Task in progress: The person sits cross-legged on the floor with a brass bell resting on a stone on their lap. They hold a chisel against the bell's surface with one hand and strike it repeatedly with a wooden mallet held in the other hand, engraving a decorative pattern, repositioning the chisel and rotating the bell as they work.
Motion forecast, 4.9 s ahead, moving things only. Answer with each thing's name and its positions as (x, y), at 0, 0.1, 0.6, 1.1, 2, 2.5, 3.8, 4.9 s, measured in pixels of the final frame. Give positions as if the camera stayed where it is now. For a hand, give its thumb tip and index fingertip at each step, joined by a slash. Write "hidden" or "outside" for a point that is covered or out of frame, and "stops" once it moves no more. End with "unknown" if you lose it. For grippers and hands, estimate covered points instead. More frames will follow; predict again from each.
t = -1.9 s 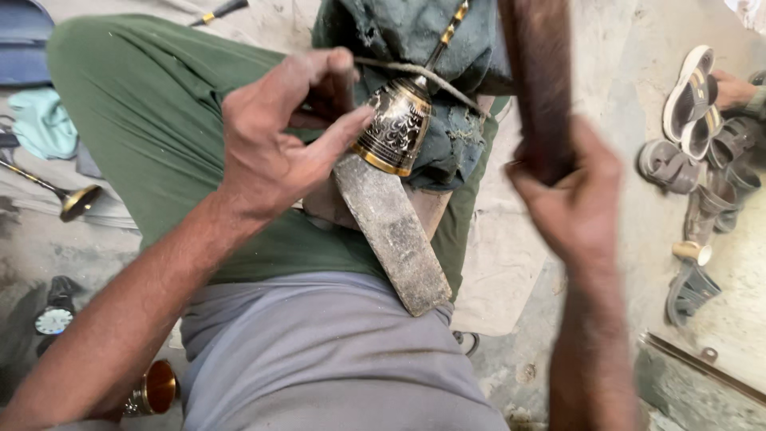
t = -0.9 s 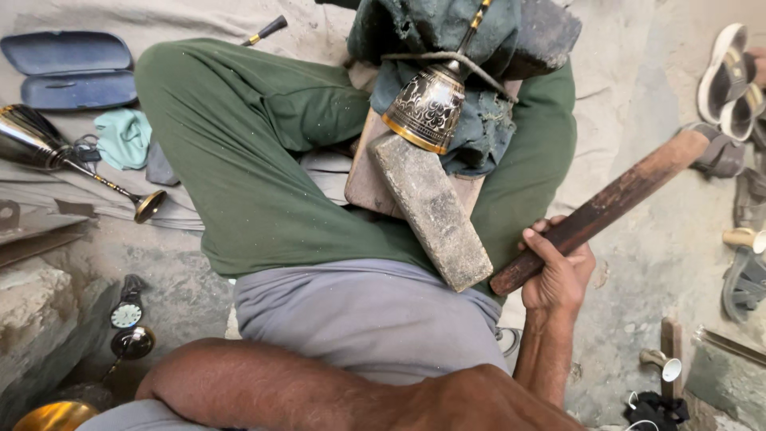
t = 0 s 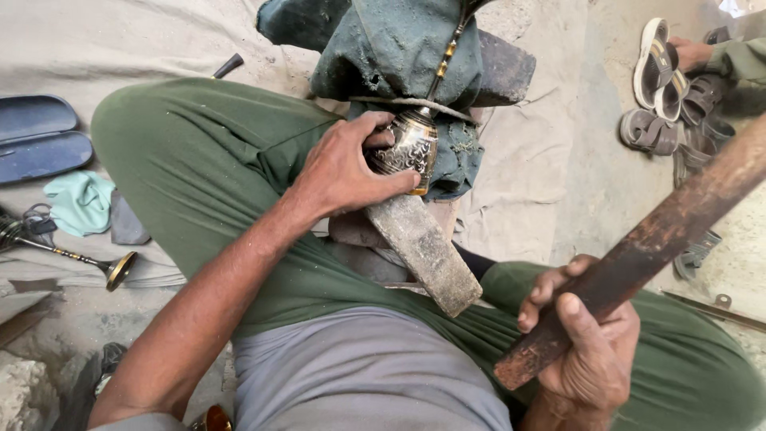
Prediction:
flat wooden mallet stick: (640, 251) (635, 223) (653, 194) (630, 179) (502, 133) (612, 121) (699, 177) (643, 33)
engraved black and brass bell-shaped goblet: (413, 134) (410, 132) (419, 115) (419, 115) (422, 122) (453, 135) stops
reddish-brown handled chisel: hidden hidden hidden (378, 36) (395, 104) (470, 83) (481, 104) (426, 67)
left hand: (413, 183)/(386, 113) (416, 183)/(383, 116) (370, 130)/(379, 93) (395, 70)/(392, 37) (384, 131)/(390, 87) (465, 121)/(470, 61) (476, 132)/(484, 78) (445, 101)/(426, 59)
right hand: (571, 302)/(571, 277) (563, 281)/(565, 256) (599, 235)/(602, 221) (562, 246)/(571, 222) (459, 207)/(465, 152) (566, 201)/(577, 161) (687, 130)/(685, 129) (656, 128)/(667, 113)

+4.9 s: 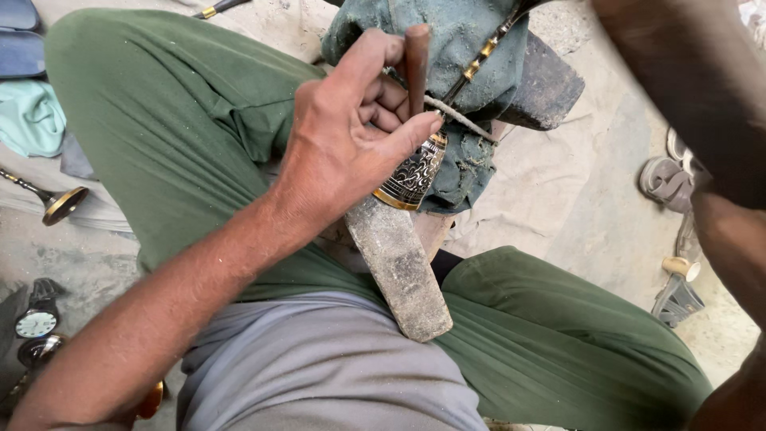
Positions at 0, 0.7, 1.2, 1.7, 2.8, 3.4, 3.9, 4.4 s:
flat wooden mallet stick: (688, 90) (637, 59) (735, 53) (611, 56) (680, 52) (609, 51) (745, 59) (735, 87)
reddish-brown handled chisel: (416, 74) (447, 89) (443, 85) (440, 84) (429, 84) (423, 87) (417, 89) (416, 101)
left hand: (431, 122)/(417, 64) (448, 131)/(444, 59) (447, 129)/(444, 60) (445, 126)/(438, 55) (441, 125)/(422, 69) (439, 124)/(418, 68) (435, 128)/(411, 72) (435, 130)/(410, 91)
right hand: (669, 199)/(686, 186) (689, 128)/(705, 121) (688, 120)/(705, 114) (691, 114)/(705, 111) (692, 95)/(704, 98) (689, 96)/(698, 101) (693, 108)/(702, 114) (685, 123)/(692, 130)

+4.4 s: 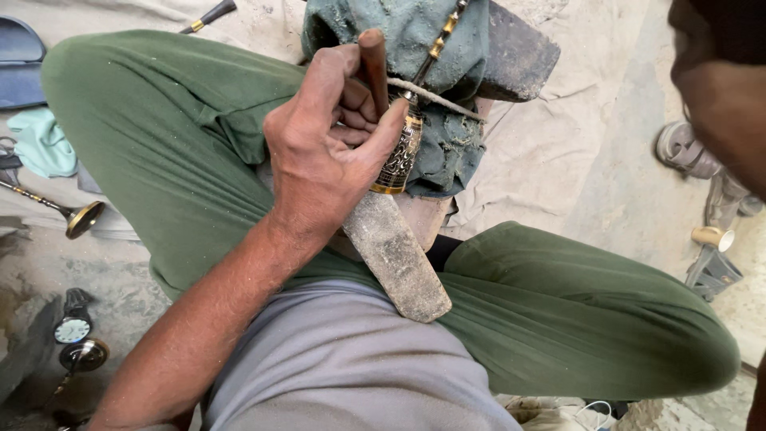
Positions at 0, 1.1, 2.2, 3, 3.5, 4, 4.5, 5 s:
flat wooden mallet stick: (724, 26) (726, 32) (659, 73) (639, 118) (489, 124) (506, 113) (644, 157) (506, 92)
engraved black and brass bell-shaped goblet: (405, 141) (405, 141) (405, 141) (405, 141) (388, 133) (387, 133) (394, 138) (394, 138)
reddish-brown handled chisel: (377, 75) (381, 84) (414, 88) (438, 92) (341, 99) (356, 103) (341, 119) (366, 130)
left hand: (401, 103)/(367, 66) (404, 109)/(373, 73) (420, 125)/(406, 77) (433, 134)/(433, 79) (348, 137)/(352, 84) (368, 147)/(357, 97) (376, 141)/(342, 99) (391, 147)/(359, 105)
right hand: (674, 72)/(685, 80) (677, 84)/(682, 97) (646, 122)/(650, 102) (622, 148)/(632, 118) (456, 227)/(448, 168) (456, 194)/(462, 154) (562, 159)/(594, 121) (638, 147)/(642, 98)

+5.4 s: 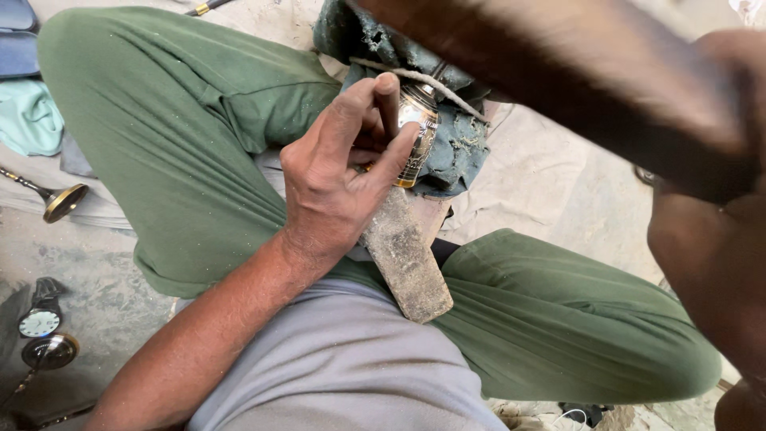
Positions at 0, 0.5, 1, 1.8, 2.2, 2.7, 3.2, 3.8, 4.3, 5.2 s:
flat wooden mallet stick: (569, 78) (526, 85) (523, 93) (619, 95) (619, 96) (540, 89) (530, 83) (670, 84) (558, 84) (520, 69)
reddish-brown handled chisel: (389, 108) (390, 111) (394, 119) (398, 119) (401, 119) (370, 104) (376, 112) (373, 90) (400, 94) (413, 97)
left hand: (412, 129)/(385, 83) (411, 136)/(386, 83) (412, 139)/(395, 84) (412, 138)/(401, 89) (415, 139)/(404, 88) (398, 132)/(363, 86) (400, 130)/(369, 88) (407, 120)/(371, 77) (417, 124)/(395, 65) (422, 131)/(411, 67)
right hand: (660, 137)/(673, 81) (661, 146)/(679, 98) (669, 156)/(670, 133) (678, 158)/(669, 114) (652, 171)/(675, 120) (662, 139)/(676, 95) (672, 171)/(688, 111) (655, 136)/(667, 108) (646, 134)/(657, 87) (601, 128)/(586, 55)

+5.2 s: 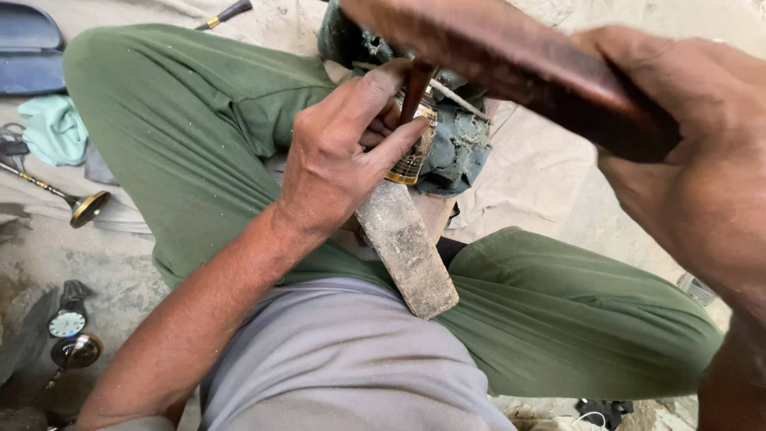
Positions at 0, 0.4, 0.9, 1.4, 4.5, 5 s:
flat wooden mallet stick: (515, 62) (554, 80) (571, 87) (604, 76) (609, 136) (594, 140)
left hand: (423, 126)/(410, 65) (422, 127)/(415, 60) (427, 129)/(434, 57) (425, 134)/(431, 63) unknown
right hand: (596, 116)/(577, 46) (627, 141)/(653, 57) (637, 160)/(651, 59) (612, 174)/(639, 116) (618, 201)/(638, 155) (605, 202)/(623, 159)

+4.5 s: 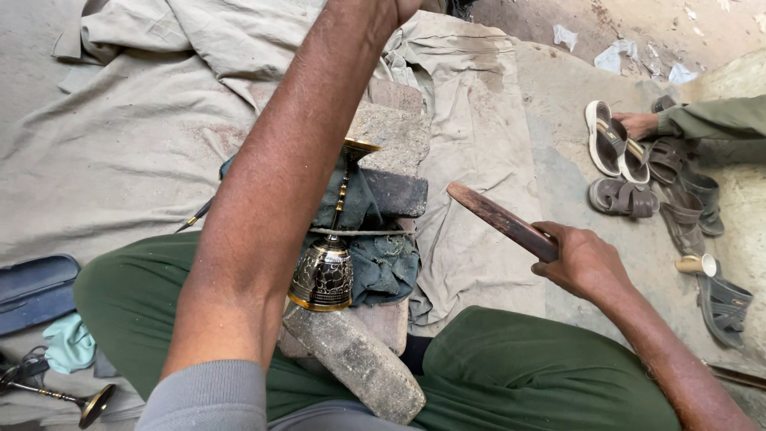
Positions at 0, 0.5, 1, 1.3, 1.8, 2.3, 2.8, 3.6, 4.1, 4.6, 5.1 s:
flat wooden mallet stick: (505, 221) (497, 227) (506, 222) (519, 205) (547, 244) (599, 315) (463, 284) (519, 254) (541, 208) (487, 154) (506, 165)
reddish-brown handled chisel: hidden hidden hidden (161, 176) (162, 203) (162, 229) (162, 229) (162, 229) hidden hidden hidden
dark square-handled chisel with brass collar: hidden hidden hidden hidden (172, 205) (309, 314) (282, 245) (339, 204) (343, 206) (350, 212) (353, 211)
right hand: (536, 271)/(535, 228) (527, 274)/(528, 234) (534, 273)/(530, 232) (549, 264)/(545, 226) (605, 264)/(616, 244) (557, 301)/(577, 290) (439, 309)/(449, 299) (474, 296)/(479, 256) (511, 249)/(517, 214) (513, 203)/(516, 169) (552, 221)/(544, 197)

